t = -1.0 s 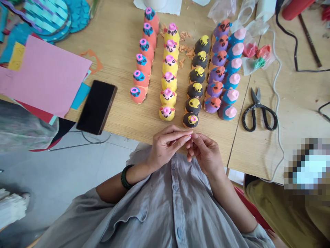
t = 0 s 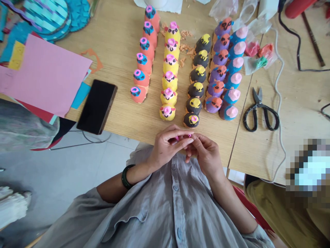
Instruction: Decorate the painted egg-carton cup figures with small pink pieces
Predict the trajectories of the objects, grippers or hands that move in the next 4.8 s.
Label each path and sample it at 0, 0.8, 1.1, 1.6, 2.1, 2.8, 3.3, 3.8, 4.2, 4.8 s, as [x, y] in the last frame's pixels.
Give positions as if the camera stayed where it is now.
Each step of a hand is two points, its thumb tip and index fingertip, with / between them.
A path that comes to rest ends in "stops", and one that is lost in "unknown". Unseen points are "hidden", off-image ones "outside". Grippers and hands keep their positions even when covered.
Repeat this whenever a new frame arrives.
left hand: [192, 139]/[194, 133] [188, 134]/[196, 128] [191, 133]/[197, 128] [192, 133]/[195, 130] [190, 132]/[194, 131] [190, 133]/[194, 129] [187, 132]/[192, 128] [191, 133]/[194, 132] [189, 131]/[192, 125] [193, 136]/[194, 128]
right hand: [192, 135]/[186, 142] [191, 133]/[188, 140] [192, 131]/[188, 138] [194, 132]/[189, 138] [190, 134]/[187, 139] [193, 132]/[188, 139] [194, 133]/[193, 136] [193, 132]/[191, 141] stops

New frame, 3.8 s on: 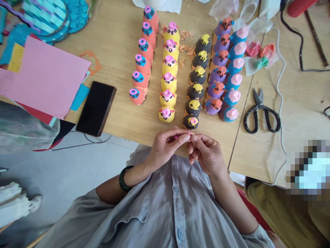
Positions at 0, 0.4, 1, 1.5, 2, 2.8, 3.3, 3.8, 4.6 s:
left hand: [190, 136]/[193, 134] [188, 134]/[192, 127] [192, 139]/[194, 130] [192, 139]/[195, 130] [189, 137]/[192, 132] [188, 135]/[194, 134] [188, 136]/[193, 141] [188, 135]/[191, 141] [189, 134]/[186, 147]
right hand: [192, 135]/[190, 144] [193, 135]/[190, 141] [193, 135]/[190, 142] [194, 134]/[191, 141] [194, 134]/[189, 137] [194, 139]/[190, 133] [192, 140]/[186, 132] [194, 139]/[187, 131] [190, 137]/[190, 136]

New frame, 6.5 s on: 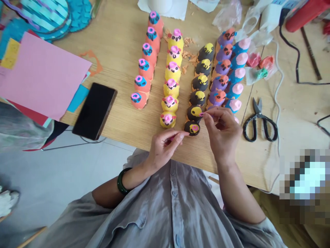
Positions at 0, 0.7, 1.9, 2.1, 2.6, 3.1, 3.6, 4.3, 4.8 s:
pink clay lump: hidden hidden [167, 139] [173, 136] hidden hidden hidden hidden [190, 141]
small pink clay piece: [202, 115] [198, 112] [197, 112] [197, 112] [197, 112] [196, 113] [196, 113] [194, 114] [194, 114]
left hand: [185, 134]/[189, 134] [185, 133]/[190, 135] [183, 131]/[188, 130] [188, 125]/[193, 117] [194, 123]/[199, 114] [193, 123]/[197, 114] [193, 123]/[198, 114] [192, 119]/[195, 111] [192, 142]/[198, 128]
right hand: [205, 113]/[204, 115] [202, 110]/[201, 111] [214, 124]/[204, 113] [212, 123]/[203, 109] [210, 124]/[199, 111] [210, 124]/[199, 112] [210, 125]/[202, 111] [210, 124]/[204, 107] [195, 144]/[193, 138]

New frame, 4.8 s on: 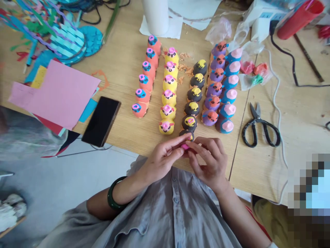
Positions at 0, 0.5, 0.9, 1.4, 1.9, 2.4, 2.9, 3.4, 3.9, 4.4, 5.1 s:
pink clay lump: [185, 147] [185, 158] [182, 167] [177, 161] [178, 152] [177, 151] [176, 151] [175, 152] [176, 152] [168, 146] [165, 149]
left hand: [187, 148]/[193, 134] [187, 163]/[189, 152] [183, 169]/[184, 162] [178, 164]/[180, 156] [179, 152]/[182, 151] [180, 151]/[183, 148] [178, 153]/[182, 149] [177, 154]/[181, 150] [178, 154]/[181, 149] [171, 147]/[175, 143] [164, 147]/[167, 148]
right hand: [191, 150]/[187, 144] [189, 161]/[188, 159] [185, 170]/[184, 171] [178, 166]/[177, 166] [180, 156]/[178, 155] [180, 154]/[179, 152] [182, 152]/[180, 157] [179, 153]/[178, 154] [183, 148]/[180, 155] [193, 144]/[185, 148] [189, 148]/[185, 155]

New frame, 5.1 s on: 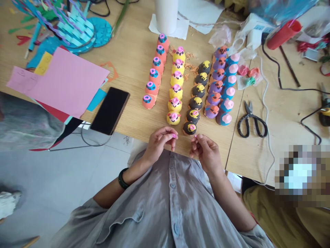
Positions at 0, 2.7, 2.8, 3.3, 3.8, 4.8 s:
small pink clay piece: [196, 137] [219, 139] [219, 137] [219, 133] [202, 142] [191, 141]
left hand: [175, 134]/[176, 136] [164, 144]/[164, 143] [161, 149]/[161, 151] [166, 142]/[171, 141] [192, 143]/[197, 132] [191, 143]/[192, 141]
right hand: [198, 134]/[192, 141] [220, 137]/[210, 139] [221, 136]/[211, 136] [223, 131]/[212, 130] [202, 144]/[194, 142] [195, 142]/[186, 148]

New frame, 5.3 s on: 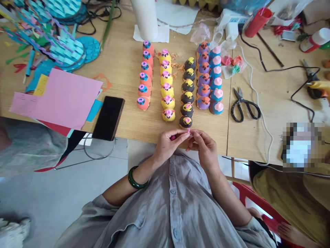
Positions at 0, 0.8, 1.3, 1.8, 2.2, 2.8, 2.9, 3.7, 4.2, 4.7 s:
left hand: [190, 134]/[190, 133] [187, 133]/[191, 134] [187, 133]/[189, 132] [187, 133]/[188, 133] [183, 132]/[185, 125] [184, 132]/[187, 129] [182, 130]/[186, 127] [187, 133]/[188, 128] [187, 133]/[189, 129] [187, 133]/[189, 131]
right hand: [194, 133]/[188, 132] [189, 133]/[186, 139] [188, 133]/[186, 139] [188, 132]/[184, 139] [187, 133]/[185, 138] [186, 133]/[184, 140] [187, 133]/[184, 139] [190, 131]/[187, 140] stops

